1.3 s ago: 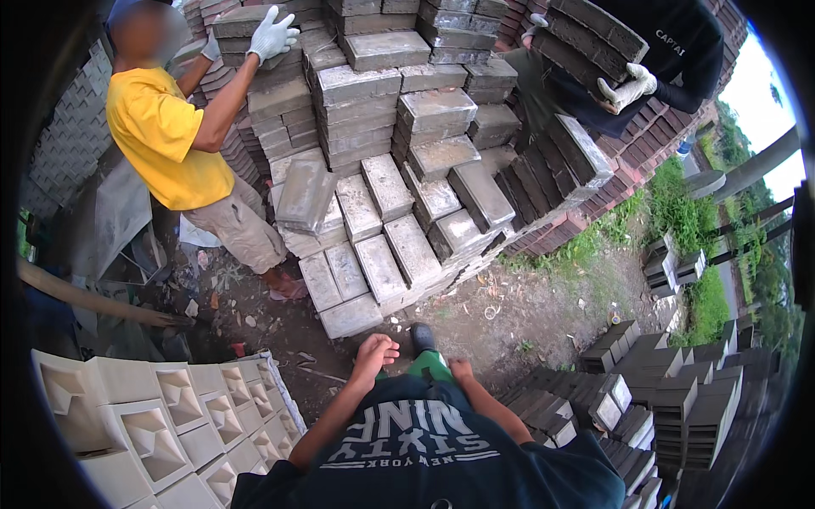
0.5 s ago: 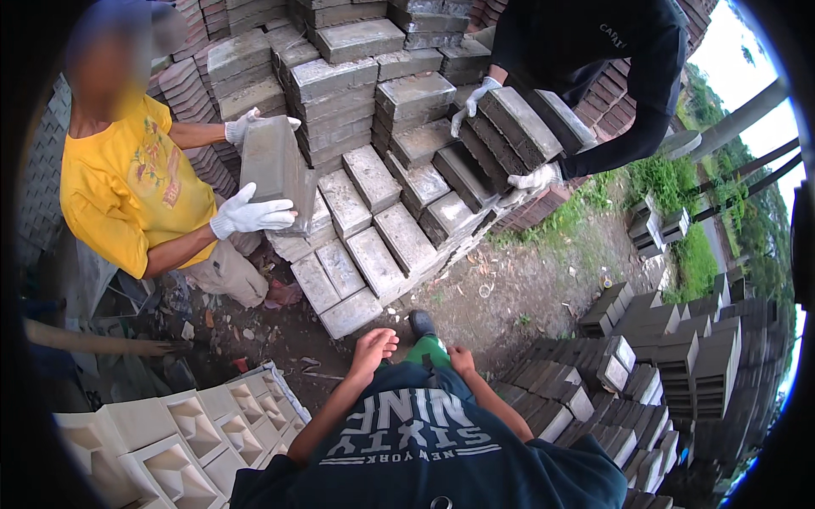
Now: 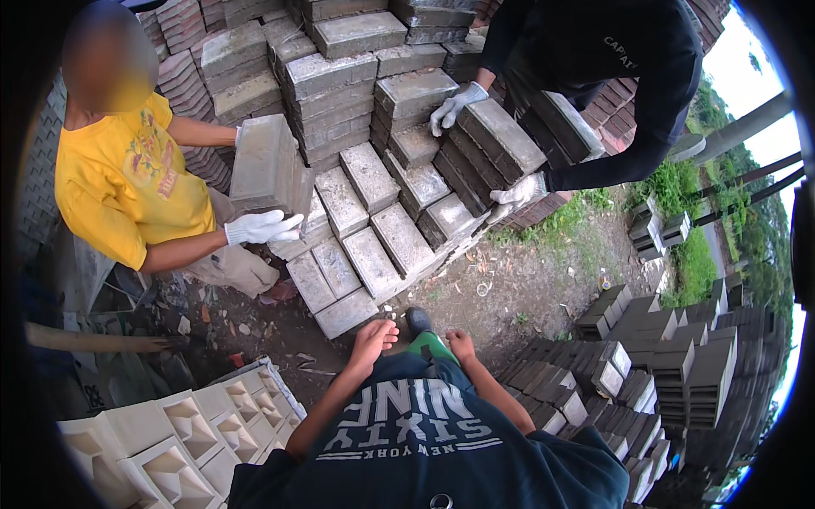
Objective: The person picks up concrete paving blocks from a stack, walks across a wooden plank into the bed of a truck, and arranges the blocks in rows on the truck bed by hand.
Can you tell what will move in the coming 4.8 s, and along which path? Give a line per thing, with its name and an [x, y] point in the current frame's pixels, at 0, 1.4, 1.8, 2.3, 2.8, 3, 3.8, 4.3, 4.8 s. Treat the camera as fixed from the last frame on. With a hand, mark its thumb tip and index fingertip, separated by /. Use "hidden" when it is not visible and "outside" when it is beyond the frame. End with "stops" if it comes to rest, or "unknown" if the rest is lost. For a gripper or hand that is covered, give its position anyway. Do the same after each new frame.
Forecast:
stack of grey concrete paving blocks: [494, 145] [494, 145] [494, 145] [499, 141] [506, 137] [520, 136] [503, 263] [574, 292] [589, 254]
left hand: [389, 322]/[394, 326] [392, 310]/[395, 315] [441, 140]/[440, 136] [462, 93]/[465, 117] [467, 103]/[472, 115] [465, 107]/[472, 119] [439, 239]/[454, 251] [540, 297]/[523, 266] [559, 265]/[528, 240]
right hand: [447, 333]/[448, 335] [468, 294]/[467, 294] [525, 198]/[537, 194] [536, 176]/[523, 187] [543, 179]/[516, 177] [558, 177]/[528, 173] [543, 258]/[511, 262] [585, 302]/[563, 300] [599, 256]/[576, 259]

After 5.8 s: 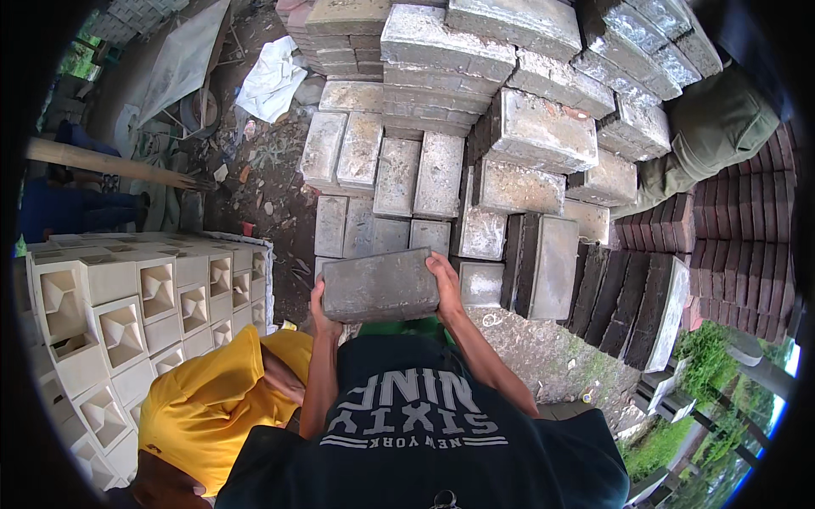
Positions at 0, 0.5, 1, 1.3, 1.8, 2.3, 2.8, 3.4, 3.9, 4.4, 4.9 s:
stack of grey concrete paving blocks: [379, 286] [362, 295] [310, 156] [332, 143] [317, 135] [313, 145] [320, 134] [327, 148] [332, 155] stops
left hand: [316, 286]/[333, 270] [309, 294]/[324, 287] [266, 141]/[283, 132] [306, 125]/[313, 118] [303, 157]/[325, 107] [296, 160]/[326, 121] [306, 153]/[329, 109] [314, 119]/[321, 137] [319, 119]/[320, 139] [321, 127]/[327, 149] [317, 110]/[336, 139]
right hand: [429, 261]/[424, 254] [408, 261]/[402, 263] [377, 150]/[374, 143] [376, 154]/[385, 158] [330, 168]/[351, 117] [318, 191]/[344, 144] [325, 175]/[347, 124] [362, 153]/[380, 170] [375, 163]/[384, 176] [373, 159]/[386, 176] [391, 159]/[384, 171]

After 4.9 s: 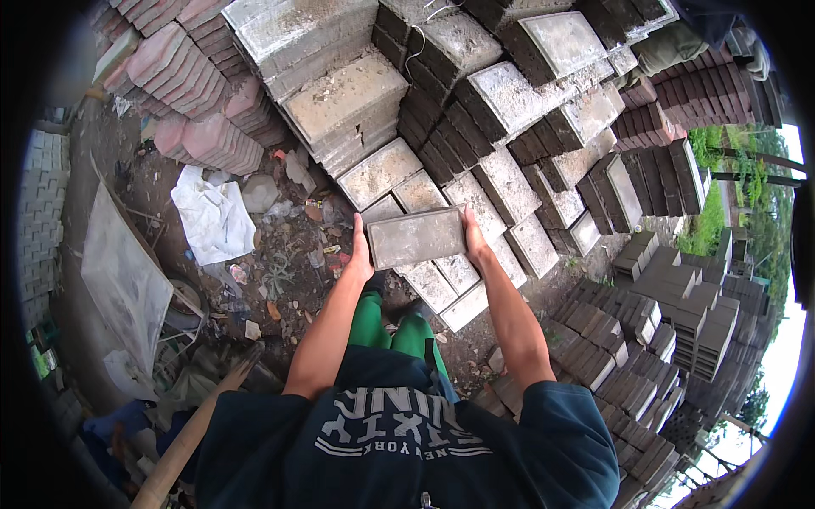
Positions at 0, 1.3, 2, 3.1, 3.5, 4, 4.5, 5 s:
stack of grey concrete paving blocks: [415, 238] [402, 281] [504, 382] [636, 285] [663, 256] [691, 208] [698, 172] [701, 141]
left hand: [357, 213]/[388, 221] [366, 244]/[384, 257] [512, 347]/[508, 361] [642, 252]/[637, 268] [662, 229]/[659, 241] [691, 183]/[690, 195] [697, 151]/[697, 162] [697, 124]/[696, 132]
right hand: [465, 203]/[448, 212] [448, 263]/[426, 266] [538, 392]/[524, 378] [650, 293]/[640, 285] [677, 261]/[667, 255] [701, 217]/[692, 210] [707, 179]/[698, 177] [707, 145]/[699, 144]

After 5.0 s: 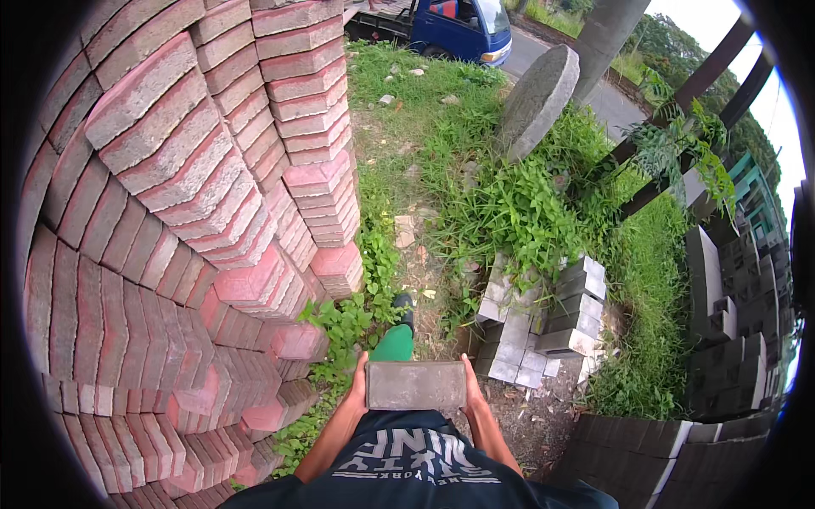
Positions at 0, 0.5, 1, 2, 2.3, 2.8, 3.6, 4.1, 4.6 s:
stack of grey concrete paving blocks: [415, 384] [457, 201] [438, 107] [368, 48] [348, 39] [322, 31] [296, 21] [298, 16] [301, 9]
left hand: [366, 354]/[393, 362] [416, 171]/[436, 186] [397, 94]/[417, 102] [342, 44]/[355, 49] [325, 40]/[336, 43] [304, 30]/[313, 32] [282, 22]/[288, 24] [287, 15]/[293, 18] [294, 8]/[299, 10]
right hand: [464, 356]/[438, 366] [498, 179]/[477, 197] [457, 90]/[444, 105] [381, 39]/[374, 46] [354, 26]/[350, 36] [333, 22]/[331, 31] [306, 14]/[302, 21] [310, 10]/[305, 16] [314, 5]/[309, 11]

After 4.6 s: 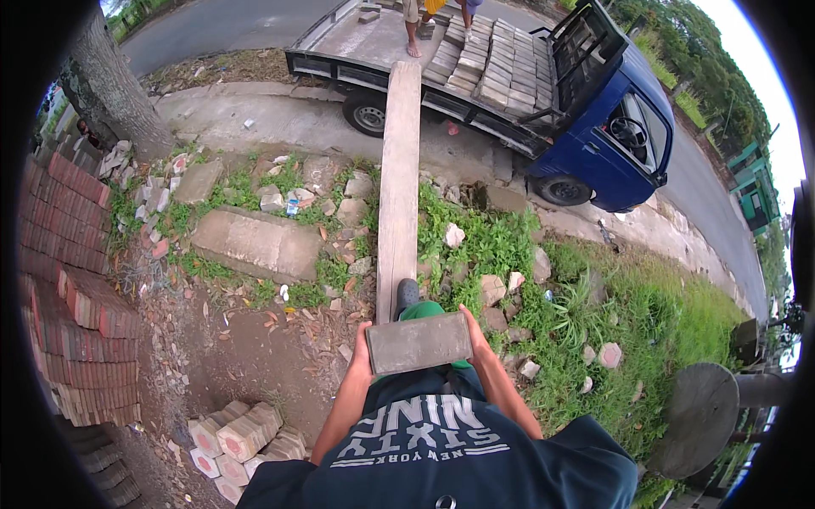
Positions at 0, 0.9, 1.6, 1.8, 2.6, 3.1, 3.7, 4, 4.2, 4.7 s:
stack of grey concrete paving blocks: [418, 344] [403, 167] [409, 80] [410, 70] [410, 12] outside outside outside outside outside
left hand: [366, 319]/[393, 326] [362, 143]/[380, 156] [374, 65]/[391, 74] [377, 55]/[393, 64] [380, 5]/[393, 10] outside outside outside outside outside
right hand: [462, 304]/[439, 318] [447, 143]/[427, 162] [448, 70]/[431, 84] [446, 62]/[429, 75] [438, 7]/[425, 19] outside outside outside outside outside

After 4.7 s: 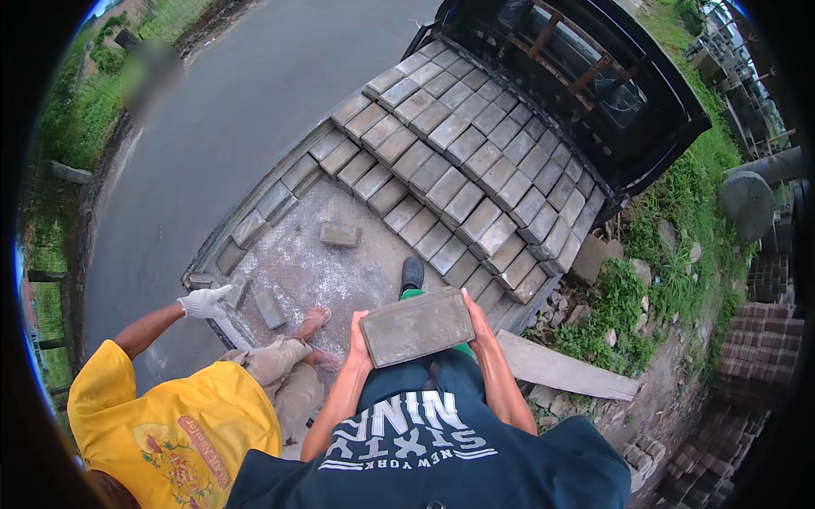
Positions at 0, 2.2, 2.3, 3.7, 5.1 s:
stack of grey concrete paving blocks: [416, 327] [397, 225] [399, 224] [408, 212] [420, 227]
left hand: [362, 313]/[388, 315] [366, 231]/[383, 231] [368, 230]/[386, 229] [395, 210]/[391, 211] [394, 213]/[391, 228]
right hand: [464, 293]/[447, 298] [403, 221]/[408, 227] [405, 219]/[410, 224] [411, 211]/[409, 217] [410, 240]/[434, 241]

